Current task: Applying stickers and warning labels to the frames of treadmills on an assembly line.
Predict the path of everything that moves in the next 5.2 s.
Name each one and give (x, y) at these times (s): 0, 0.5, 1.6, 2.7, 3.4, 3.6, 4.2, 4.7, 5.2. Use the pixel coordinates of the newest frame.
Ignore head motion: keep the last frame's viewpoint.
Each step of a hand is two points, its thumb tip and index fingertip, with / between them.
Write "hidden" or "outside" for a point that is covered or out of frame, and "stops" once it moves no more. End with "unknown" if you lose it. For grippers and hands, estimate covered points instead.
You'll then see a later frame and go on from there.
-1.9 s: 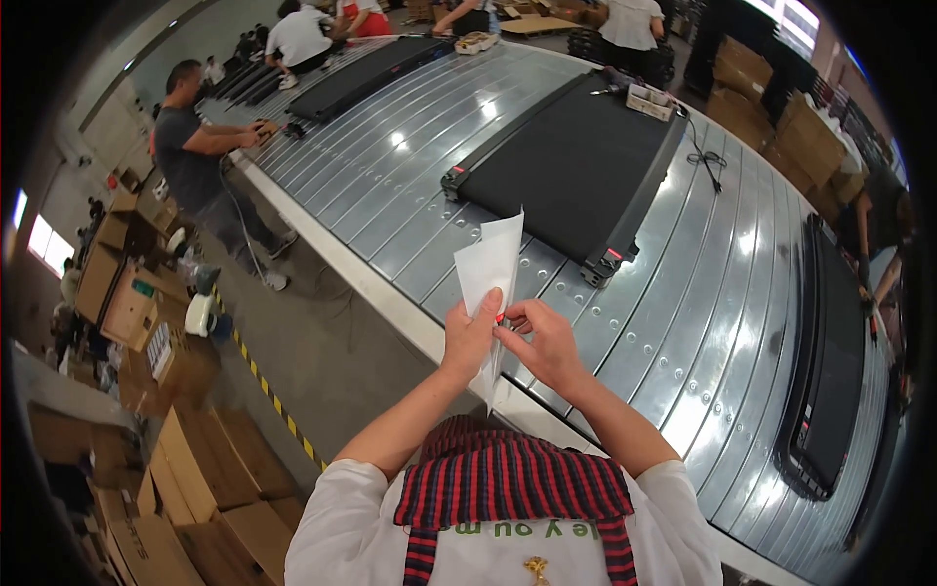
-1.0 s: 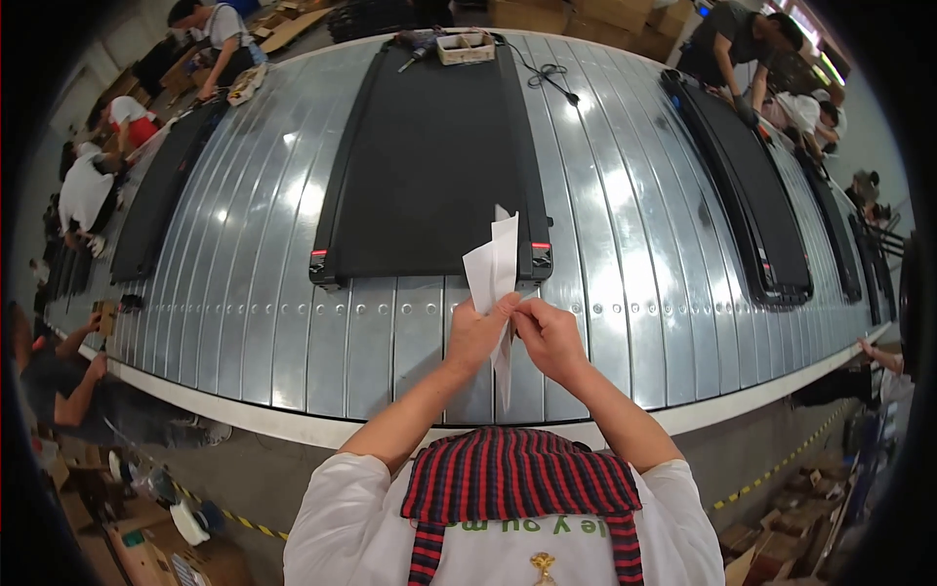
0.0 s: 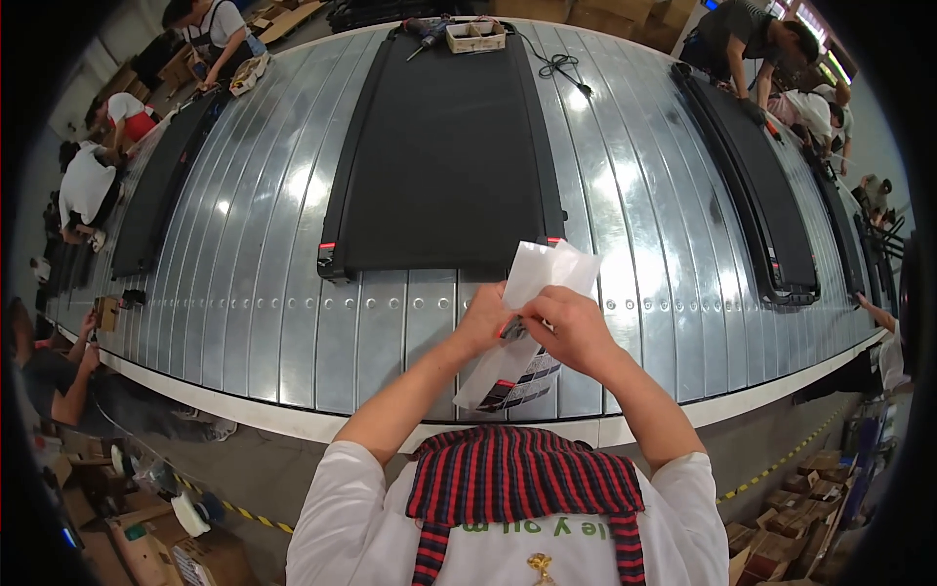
white sticker backing sheets: (527, 322) (497, 340) (507, 292) (497, 291) (339, 280) (280, 290) (239, 320) (251, 320) (255, 322)
red and black warning label: (512, 328) (580, 238) (549, 234) (547, 237) (542, 213) stops
red and black warning label: hidden hidden hidden hidden (349, 389) (301, 395) (263, 409) (282, 405) (282, 407)
left hand: (536, 314)/(533, 300) (512, 316)/(510, 311) (523, 264)/(530, 262) (525, 265)/(527, 262) (291, 281)/(307, 266) (238, 304)/(252, 293) (232, 310)/(250, 302) (247, 314)/(261, 306) (245, 316)/(255, 312)
right hand: (530, 320)/(531, 314) (592, 231)/(590, 234) (556, 223)/(558, 228) (552, 212)/(569, 216) (399, 270)/(401, 258) (332, 269)/(342, 241) (251, 330)/(249, 312) (265, 336)/(261, 321) (266, 326)/(264, 311)

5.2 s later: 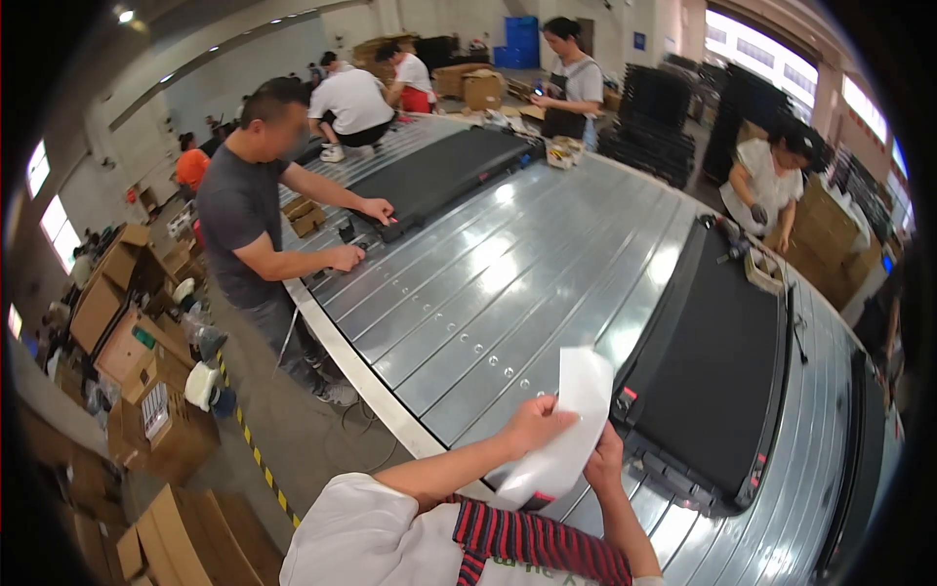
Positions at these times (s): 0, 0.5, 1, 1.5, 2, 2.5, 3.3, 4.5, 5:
white sticker backing sheets: (568, 422) (537, 403) (539, 402) (538, 367) (541, 398) (519, 390) (516, 424) (572, 407) (577, 409)
QR code sticker: hidden hidden hidden (560, 385) (527, 388) (479, 386) (514, 401) (639, 374) (640, 376)
red and black warning label: (537, 501) (511, 484) (498, 483) (483, 447) hidden hidden hidden hidden hidden
left hand: (574, 415)/(572, 413) (537, 386)/(549, 388) (539, 383)/(554, 385) (519, 360)/(525, 350) (549, 394)/(553, 385) (528, 390)/(534, 381) (513, 410)/(520, 404) (589, 407)/(594, 408) (591, 410)/(597, 411)
right hand: (576, 432)/(580, 418) (541, 421)/(554, 406) (554, 408)/(555, 406) (585, 389)/(579, 393) (552, 402)/(554, 403) (515, 389)/(517, 383) (538, 425)/(543, 423) (643, 387)/(644, 392) (642, 389)/(642, 393)

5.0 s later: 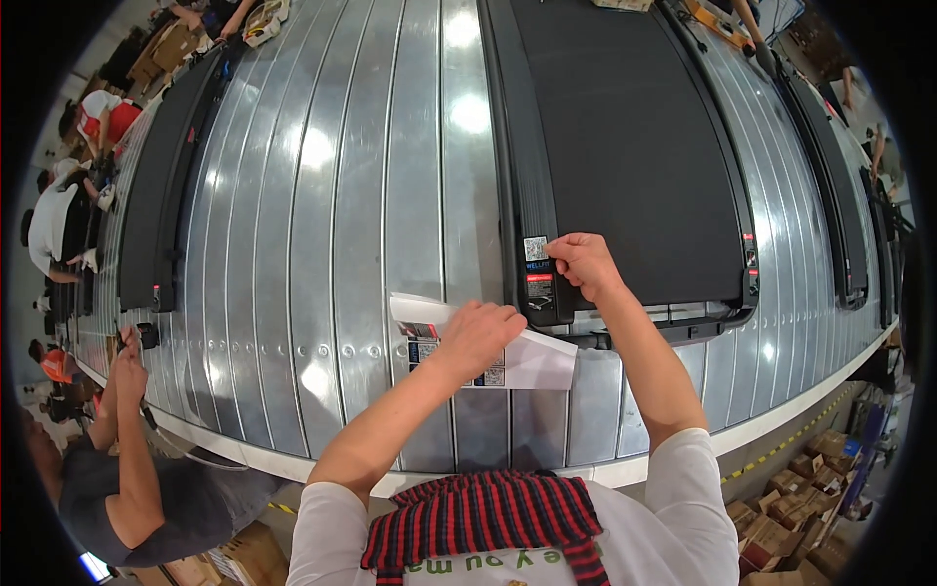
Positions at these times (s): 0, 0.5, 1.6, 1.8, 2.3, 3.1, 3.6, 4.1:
white sticker backing sheets: (483, 347) (485, 341) (498, 340) (483, 402) (479, 499) (434, 538) (414, 547) (396, 559)
left hand: (503, 333)/(510, 330) (509, 323)/(516, 318) (525, 318)/(526, 313) (510, 391)/(511, 384) (453, 521)/(461, 501) (399, 553)/(410, 538) (377, 555)/(388, 542) (362, 563)/(376, 550)
right hand: (549, 249)/(552, 253) (549, 247)/(551, 252) (557, 252)/(564, 247) (549, 258)/(546, 243) (537, 265)/(539, 249) (456, 424)/(457, 401) (451, 422)/(454, 397) (453, 419)/(460, 392)

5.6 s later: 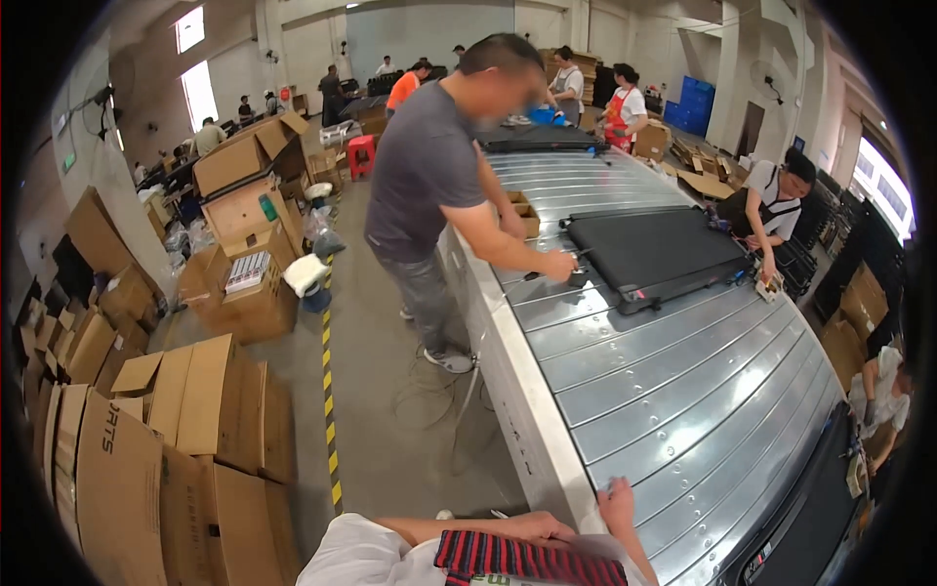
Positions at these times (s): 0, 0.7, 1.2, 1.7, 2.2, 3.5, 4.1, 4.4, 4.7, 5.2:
white sticker backing sheets: (593, 548) (570, 439) (579, 298) (608, 281) (626, 281) (607, 270) (595, 292) (582, 287) (577, 293) (570, 304)
red and black warning label: hidden hidden (546, 347) (557, 324) (575, 322) hidden hidden hidden hidden hidden
left hand: (572, 551)/(567, 547) (529, 405)/(532, 408) (558, 277)/(563, 281) (590, 265)/(596, 275) (603, 275)/(605, 286) (599, 281)/(599, 288) (581, 290)/(582, 293) (567, 271)/(577, 272) (441, 145)/(453, 141) (421, 139)/(427, 150)
right hand: (601, 494)/(616, 479) (606, 454)/(615, 451) (601, 342)/(598, 339) (632, 332)/(640, 328) (595, 306)/(598, 309) (588, 295)/(592, 299) (597, 279)/(612, 254) (583, 298)/(584, 296) (576, 298)/(575, 296) (559, 304)/(559, 302)

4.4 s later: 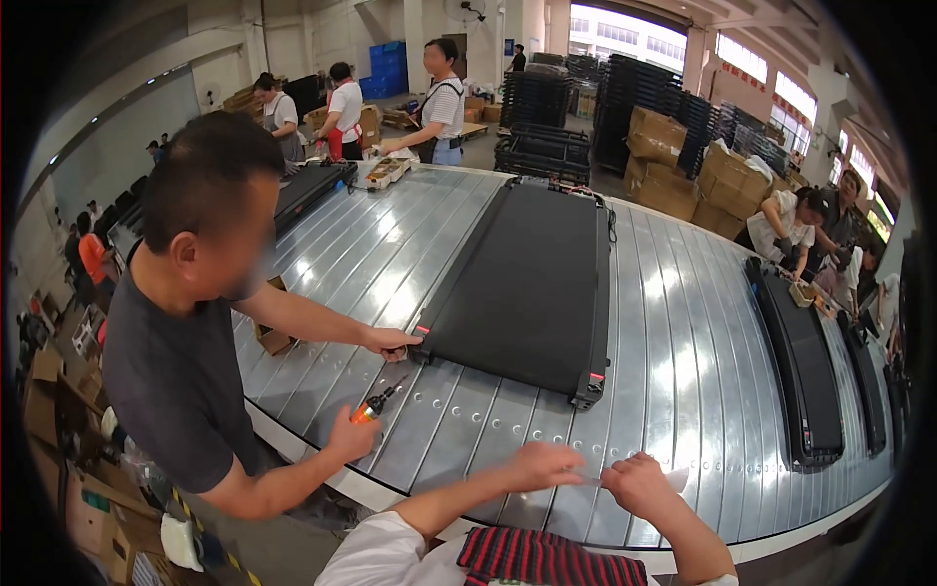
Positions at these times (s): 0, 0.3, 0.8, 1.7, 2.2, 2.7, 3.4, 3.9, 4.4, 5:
white sticker backing sheets: (608, 478) (594, 479) (590, 491) (578, 476) (559, 433) (524, 410) (531, 389) (510, 379) (507, 387) (518, 389)
red and black warning label: hidden hidden hidden hidden (541, 507) (550, 474) hidden hidden hidden hidden
left hand: (577, 476)/(580, 461) outside unknown
right hand: (615, 485)/(616, 483) (600, 486)/(597, 485) (580, 502)/(577, 501) (586, 487)/(577, 478) (597, 479)/(594, 460) (590, 443)/(596, 431) (532, 469)/(541, 462) (526, 449)/(532, 446) (524, 453)/(525, 451) (559, 465)/(552, 457)

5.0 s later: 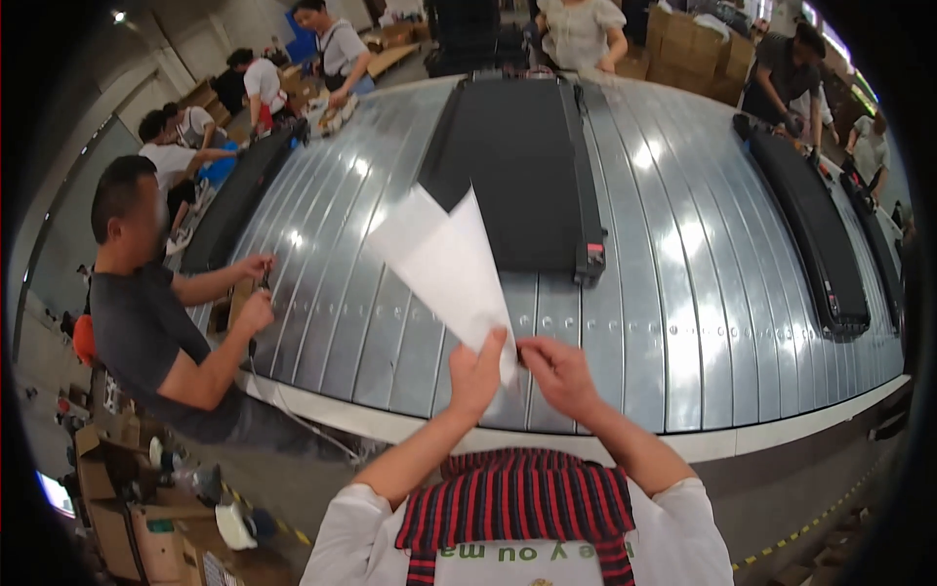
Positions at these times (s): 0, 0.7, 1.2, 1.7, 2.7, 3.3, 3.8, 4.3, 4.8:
white sticker backing sheets: (457, 278) (467, 292) (453, 281) (483, 274) (502, 303) (536, 285) (548, 306) (525, 338) (558, 282)
red and black warning label: hidden hidden hidden hidden (482, 362) (650, 291) (626, 270) (611, 257) (593, 247)
left hand: (498, 329)/(506, 337) (519, 334)/(525, 337) (492, 324)/(502, 329) (498, 303)/(501, 303) (511, 342)/(513, 339) (538, 334)/(541, 326) (537, 340)/(540, 327) (510, 324)/(513, 323) (562, 271)/(571, 266)
right hand: (528, 353)/(519, 347) (546, 351)/(540, 351) (523, 339)/(520, 341) (527, 316)/(530, 311) (501, 359)/(496, 350) (633, 351)/(651, 316) (589, 342)/(605, 293) (619, 255)/(620, 258) (600, 242)/(601, 245)

